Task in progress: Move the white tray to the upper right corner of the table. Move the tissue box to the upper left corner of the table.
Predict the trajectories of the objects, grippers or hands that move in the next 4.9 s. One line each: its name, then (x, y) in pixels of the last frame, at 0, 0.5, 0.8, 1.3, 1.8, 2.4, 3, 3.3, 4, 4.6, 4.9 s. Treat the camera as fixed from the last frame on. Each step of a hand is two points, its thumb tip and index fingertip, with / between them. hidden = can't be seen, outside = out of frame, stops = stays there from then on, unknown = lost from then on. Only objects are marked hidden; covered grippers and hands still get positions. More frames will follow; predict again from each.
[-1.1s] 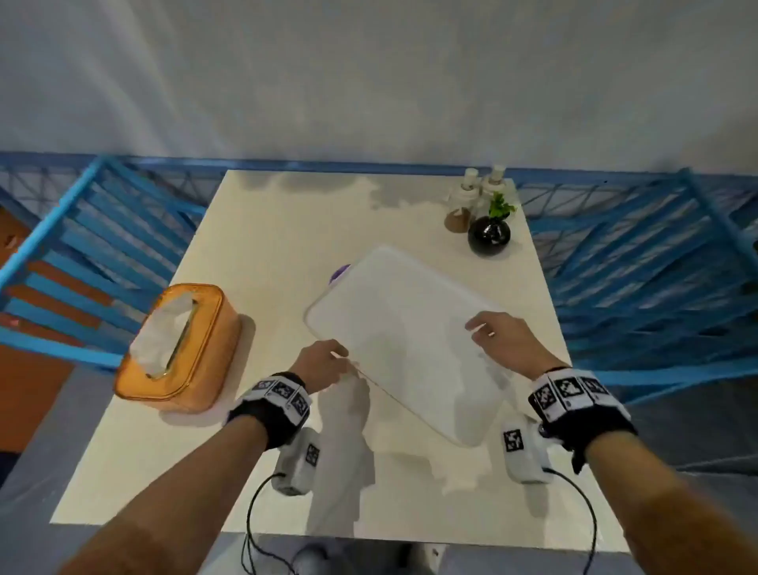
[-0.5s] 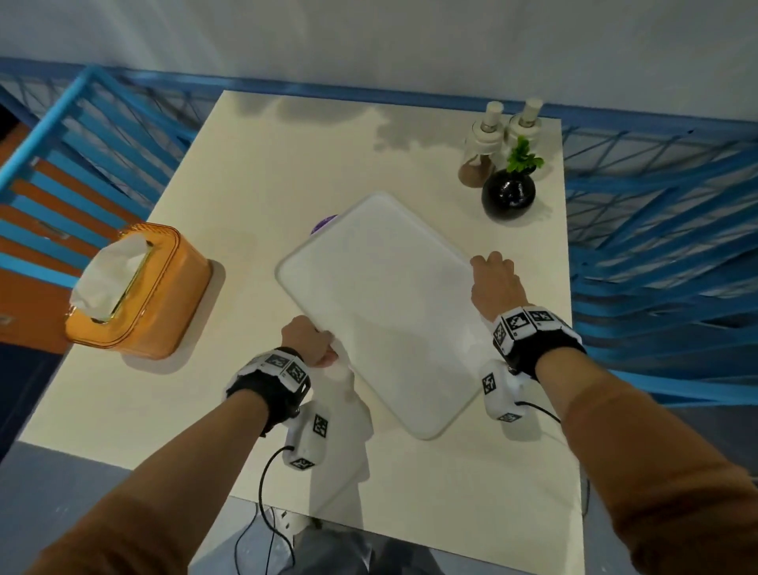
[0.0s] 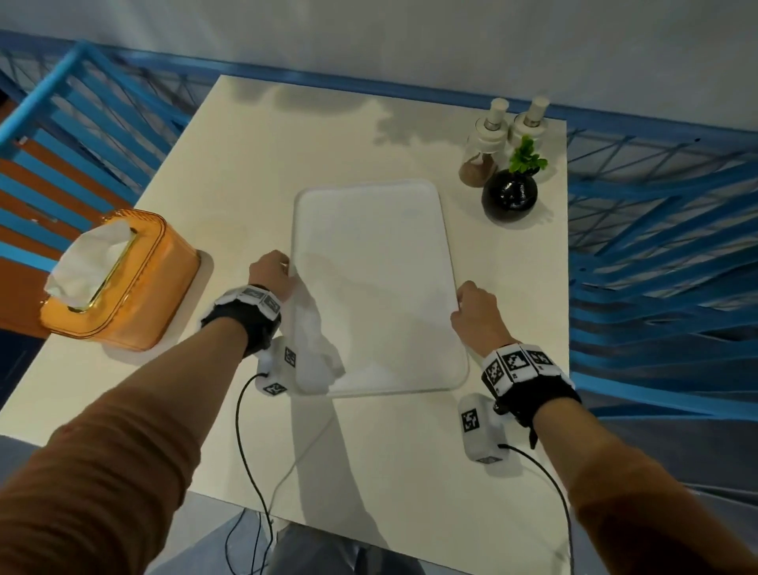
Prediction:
white rectangular tray: (374, 286) (371, 282) (365, 245) (370, 178) (376, 161) (379, 164) stops
orange tissue box: (118, 280) (118, 280) (118, 280) (118, 280) (118, 280) (118, 280) (118, 280) (118, 280) (122, 272) (182, 205) (213, 160)
left hand: (293, 275)/(294, 276) (285, 333)/(286, 303) (278, 282)/(283, 256) (287, 205)/(297, 194) (294, 183)/(302, 181) (296, 186)/(302, 184) (295, 206)/(304, 197) (145, 245)/(166, 231) (67, 335)/(61, 269) (129, 243)/(127, 190) (160, 182)/(158, 142)
right hand: (461, 312)/(460, 299) (462, 332)/(456, 307) (444, 298)/(440, 276) (434, 230)/(437, 216) (437, 212)/(438, 200) (438, 215)/(441, 203) (402, 251)/(399, 244) (318, 317)/(312, 310) (133, 240)/(153, 207) (198, 179)/(213, 151) (233, 134)/(248, 118)

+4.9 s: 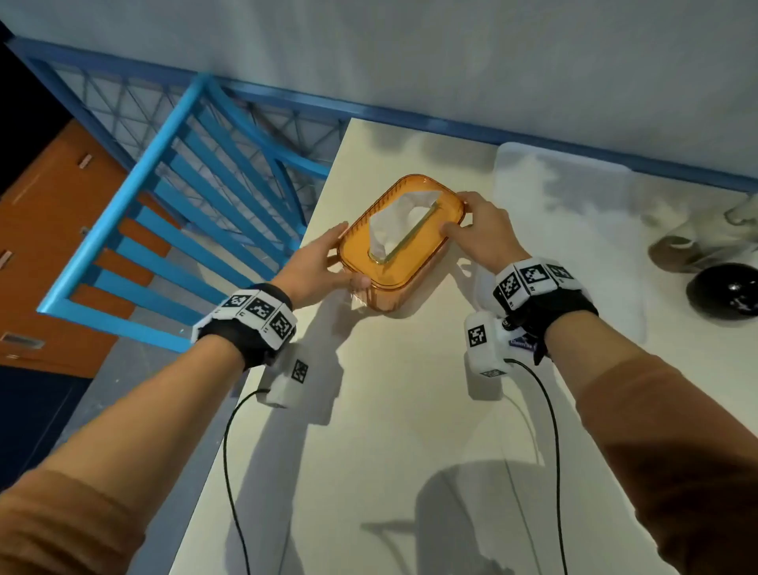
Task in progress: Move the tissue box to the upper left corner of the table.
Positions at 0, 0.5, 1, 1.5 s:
orange tissue box: (400, 241) (408, 209) (412, 188) (422, 152)
left hand: (371, 281)/(348, 223) (372, 227)/(363, 219) (365, 185)/(366, 177) (380, 143)/(378, 142)
right hand: (448, 222)/(455, 199) (457, 193)/(465, 194) (462, 189)/(470, 191) (473, 149)/(471, 157)

